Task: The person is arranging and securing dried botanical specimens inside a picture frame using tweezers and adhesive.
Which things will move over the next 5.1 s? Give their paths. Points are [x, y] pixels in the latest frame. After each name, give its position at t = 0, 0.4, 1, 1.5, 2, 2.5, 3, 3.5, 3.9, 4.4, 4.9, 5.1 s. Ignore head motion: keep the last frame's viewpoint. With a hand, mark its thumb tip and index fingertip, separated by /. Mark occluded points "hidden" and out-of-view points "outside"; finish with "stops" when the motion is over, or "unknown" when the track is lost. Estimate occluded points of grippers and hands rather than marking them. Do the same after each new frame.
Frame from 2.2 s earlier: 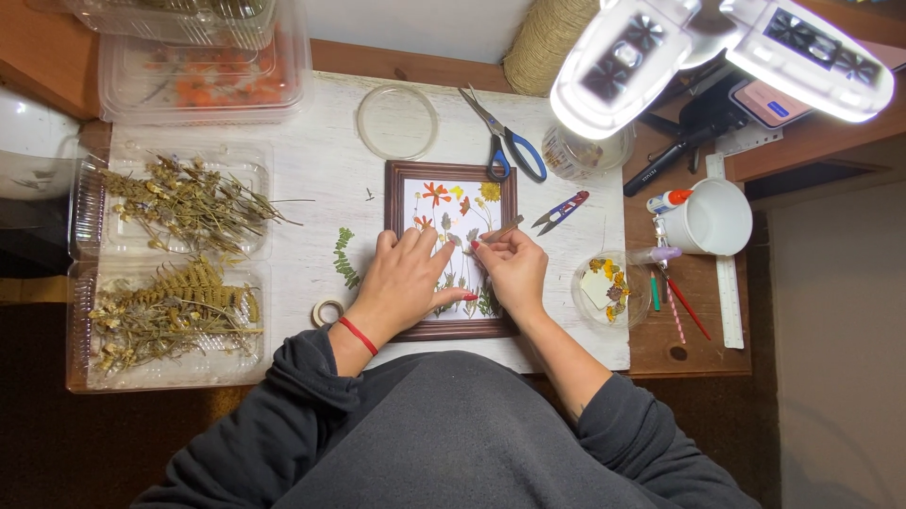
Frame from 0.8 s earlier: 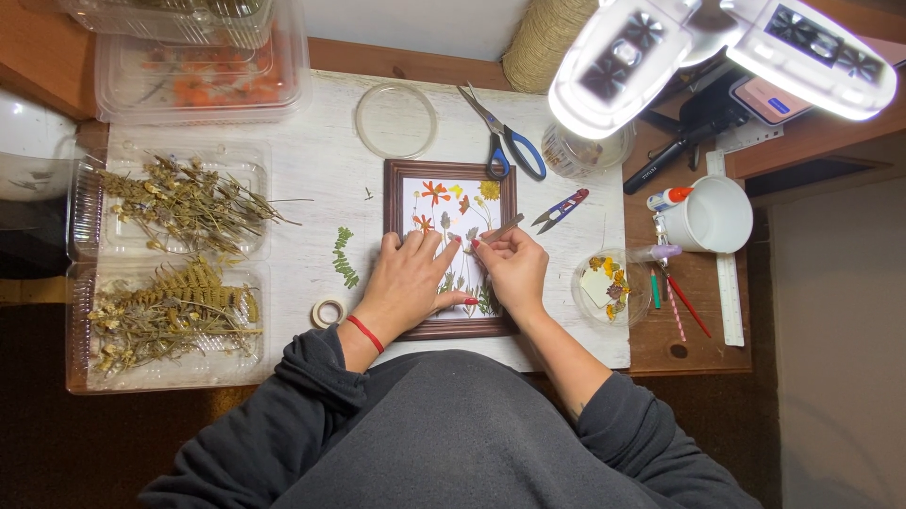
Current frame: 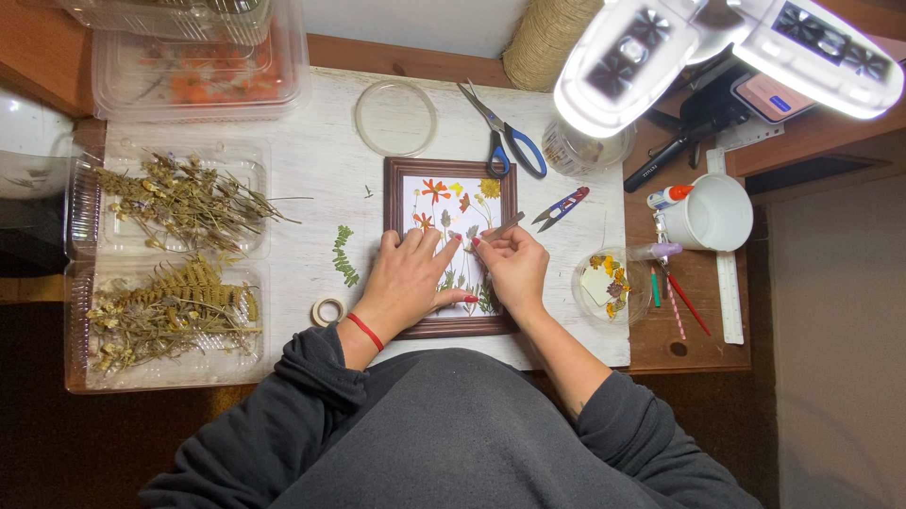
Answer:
curved metal tweezers: [501, 228] [501, 228] [520, 242] [534, 257] [532, 259] [515, 258] [477, 271] [466, 275] [465, 276] [474, 275] [472, 286] [486, 267]
left hand: [469, 298]/[455, 236] [469, 298]/[455, 237] [470, 298]/[456, 235] [471, 303]/[451, 233] [472, 302]/[448, 232] [431, 285]/[423, 259] [414, 333]/[411, 324] [413, 334]/[410, 325] [414, 335]/[410, 324] [417, 322]/[418, 310] [415, 322]/[421, 297] [421, 318]/[431, 299]
right hand: [479, 242]/[484, 237] [480, 242]/[486, 238] [497, 254]/[502, 244] [511, 268]/[515, 257] [511, 269]/[514, 259] [497, 274]/[502, 262] [465, 290]/[471, 286] [451, 291]/[462, 292] [450, 292]/[459, 290] [457, 287]/[462, 285] [455, 302]/[468, 301] [473, 286]/[474, 282]

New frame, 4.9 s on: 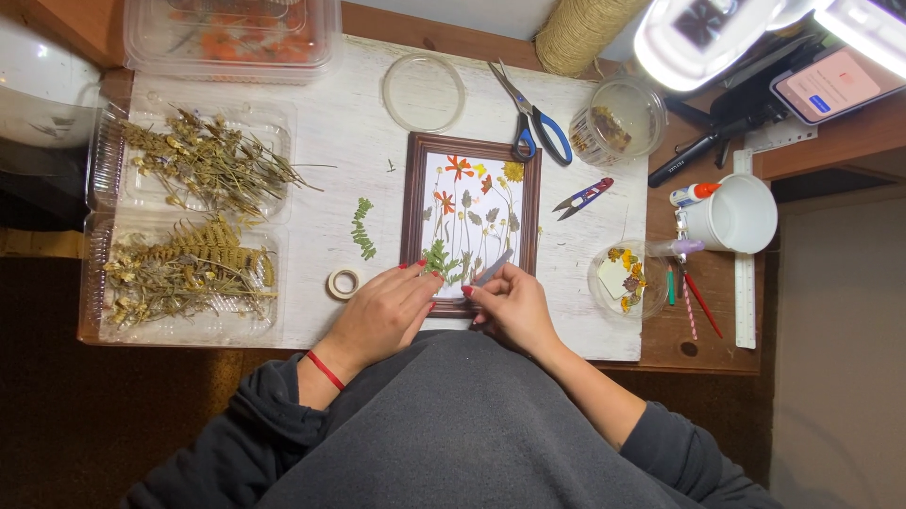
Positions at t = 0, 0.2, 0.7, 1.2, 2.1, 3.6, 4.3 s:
curved metal tweezers: [487, 274] [503, 256] [473, 242] [475, 238] [471, 179] [496, 241] [507, 263]
left hand: [429, 305]/[437, 280] [435, 301]/[447, 284] [442, 308]/[448, 295] [442, 305]/[444, 297] [419, 316]/[431, 305] [444, 308]/[451, 296] [437, 298]/[441, 291]
right hand: [469, 289]/[481, 289] [489, 274]/[489, 270] [472, 264]/[461, 239] [467, 261]/[455, 239] [476, 193]/[480, 185] [490, 252]/[490, 270] [496, 270]/[496, 280]

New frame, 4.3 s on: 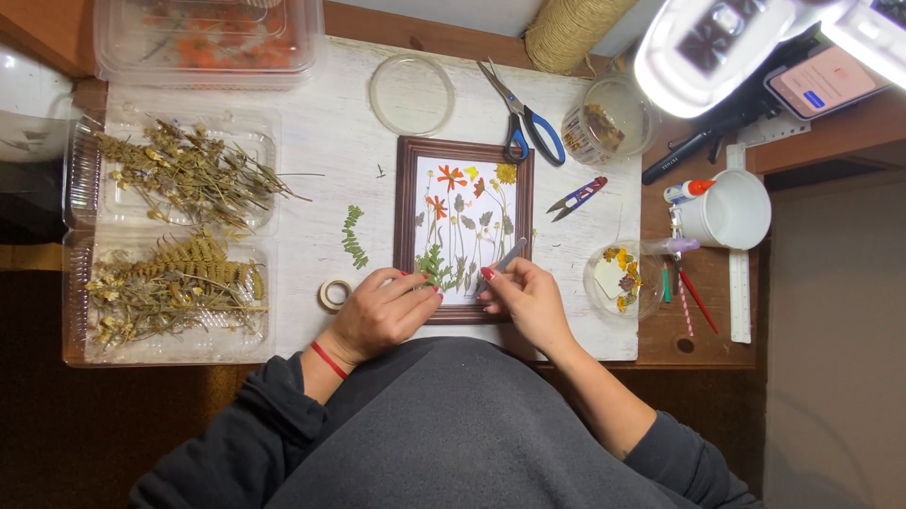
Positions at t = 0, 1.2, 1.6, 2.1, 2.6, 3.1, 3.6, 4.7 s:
curved metal tweezers: [503, 264] [481, 277] [481, 278] [480, 277] [486, 298] [531, 273] [518, 240] [530, 221]
left hand: [432, 303]/[436, 295] [402, 308]/[419, 269] [429, 323]/[442, 269] [438, 344]/[443, 271] [436, 344]/[441, 274] [368, 296]/[366, 275] [412, 307]/[423, 285] [452, 328]/[465, 285]
right hand: [491, 272]/[491, 282] [471, 280]/[470, 283] [468, 282]/[470, 283] [467, 281]/[472, 283] [475, 306]/[481, 303] [518, 280]/[515, 277] [505, 249]/[512, 239] [519, 226]/[519, 221]

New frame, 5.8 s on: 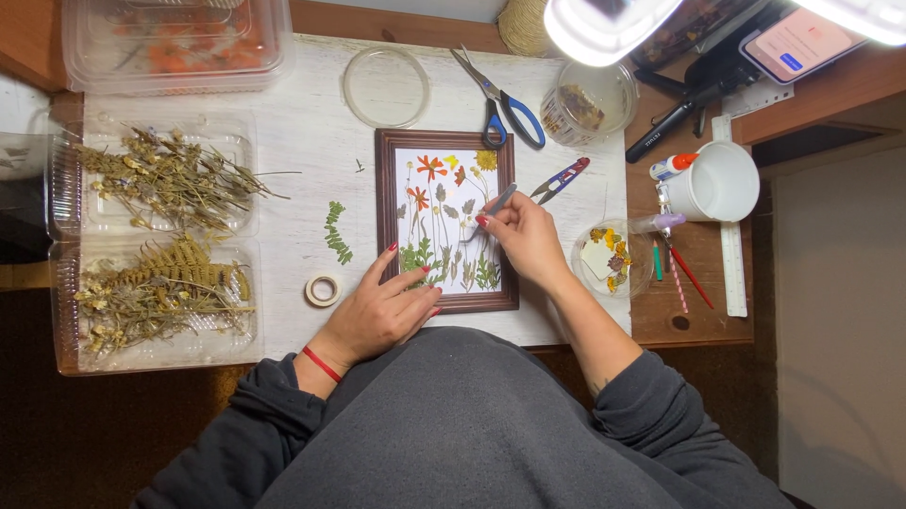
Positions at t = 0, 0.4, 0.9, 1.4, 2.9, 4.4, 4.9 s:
curved metal tweezers: [491, 209] [492, 204] [517, 259] [572, 334] [502, 478] [520, 412] [506, 430]
small roll of tape: [321, 290] [321, 290] [323, 287] [324, 285] [440, 414] [446, 392] [448, 405]
left hand: [435, 313]/[437, 291] [434, 313]/[437, 292] [344, 316]/[331, 280] [329, 307]/[331, 279] [431, 437]/[459, 417] [436, 417]/[458, 385] [445, 435]/[457, 393]
right hand: [486, 221]/[489, 212] [485, 215]/[490, 207] [518, 249]/[513, 257] [560, 306]/[551, 316] [476, 401]/[498, 399] [465, 394]/[466, 383] [466, 414]/[472, 404]

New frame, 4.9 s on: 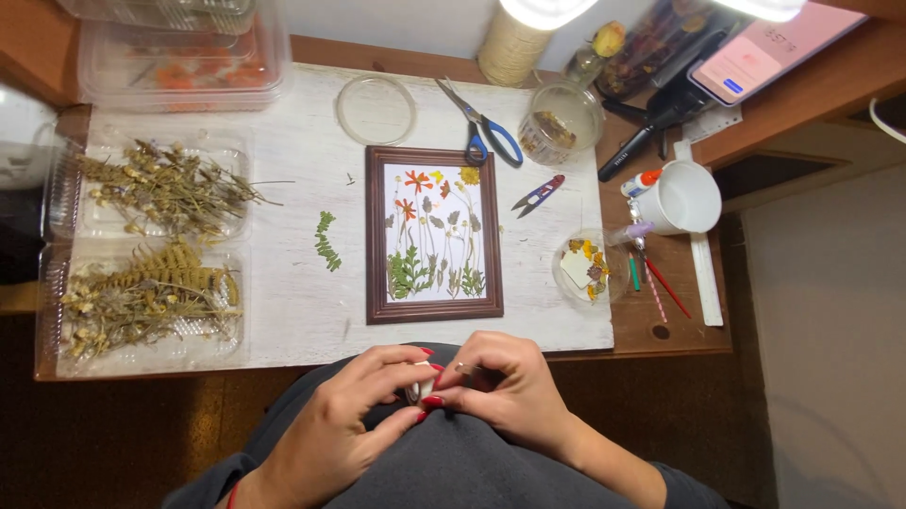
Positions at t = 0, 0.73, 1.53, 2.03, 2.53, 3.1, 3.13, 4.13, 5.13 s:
curved metal tweezers: [464, 370] [476, 348] [523, 284] [516, 296] stops
small roll of tape: [420, 382] [416, 366] [413, 365] [319, 299] [287, 308] [303, 313] [304, 315] [370, 326] [396, 344]
blue-handled scissors: [478, 123] [478, 123] [478, 123] [478, 123] [471, 121] [471, 113] [472, 114] [529, 286] [479, 341]
left hand: [418, 415]/[430, 371] [413, 400]/[427, 370] [405, 388]/[422, 354] [322, 319]/[320, 285] [298, 326]/[283, 285] [315, 334]/[307, 295] [314, 335]/[307, 296] [372, 347]/[377, 308] [392, 364]/[403, 325]
right hand: [440, 398]/[446, 387] [457, 374]/[462, 366] [537, 313]/[531, 277] [526, 291]/[527, 271] [484, 142]/[491, 125] [473, 146]/[493, 98] [472, 146]/[492, 97] [526, 332]/[517, 276] [523, 365]/[488, 319]

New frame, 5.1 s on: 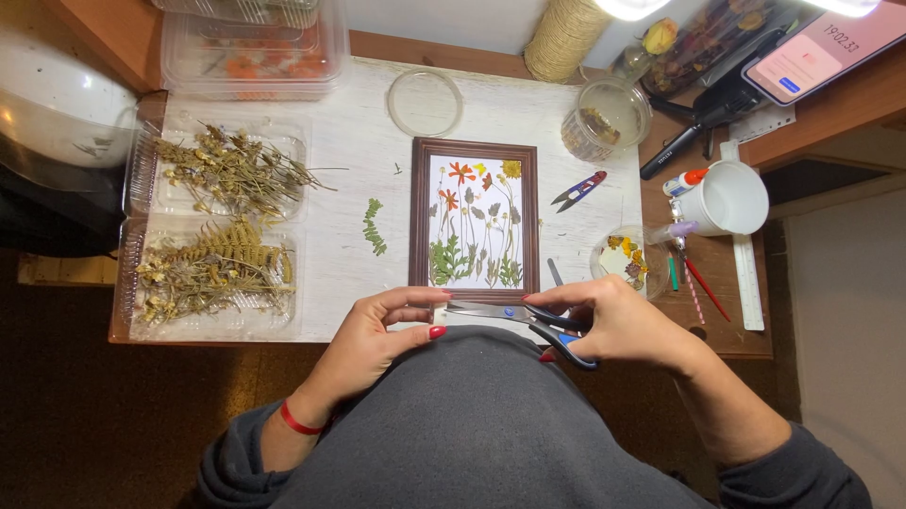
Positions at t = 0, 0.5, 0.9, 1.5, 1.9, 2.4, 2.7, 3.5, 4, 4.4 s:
small roll of tape: [440, 315] [443, 328] [442, 328] [450, 324] [366, 290] hidden hidden [379, 291] stops
blue-handled scissors: [521, 317] [510, 317] [511, 316] [497, 309] [534, 150] [504, 91] [497, 89] [519, 91] stops
left hand: [436, 334]/[447, 298] [441, 343]/[455, 312] [441, 342]/[454, 312] [442, 341]/[424, 242] [373, 306]/[362, 236] [383, 300]/[381, 243] [401, 295]/[398, 257] [428, 324]/[447, 243] [401, 319]/[461, 252] [387, 305]/[457, 253]
right hand: [561, 346]/[528, 300] [543, 349]/[516, 297] [547, 345]/[517, 298] [524, 345]/[496, 296] [554, 178]/[543, 145] [516, 110]/[519, 86] [517, 112]/[512, 82] [479, 247]/[453, 245] [481, 262]/[453, 266] [483, 270]/[457, 272]

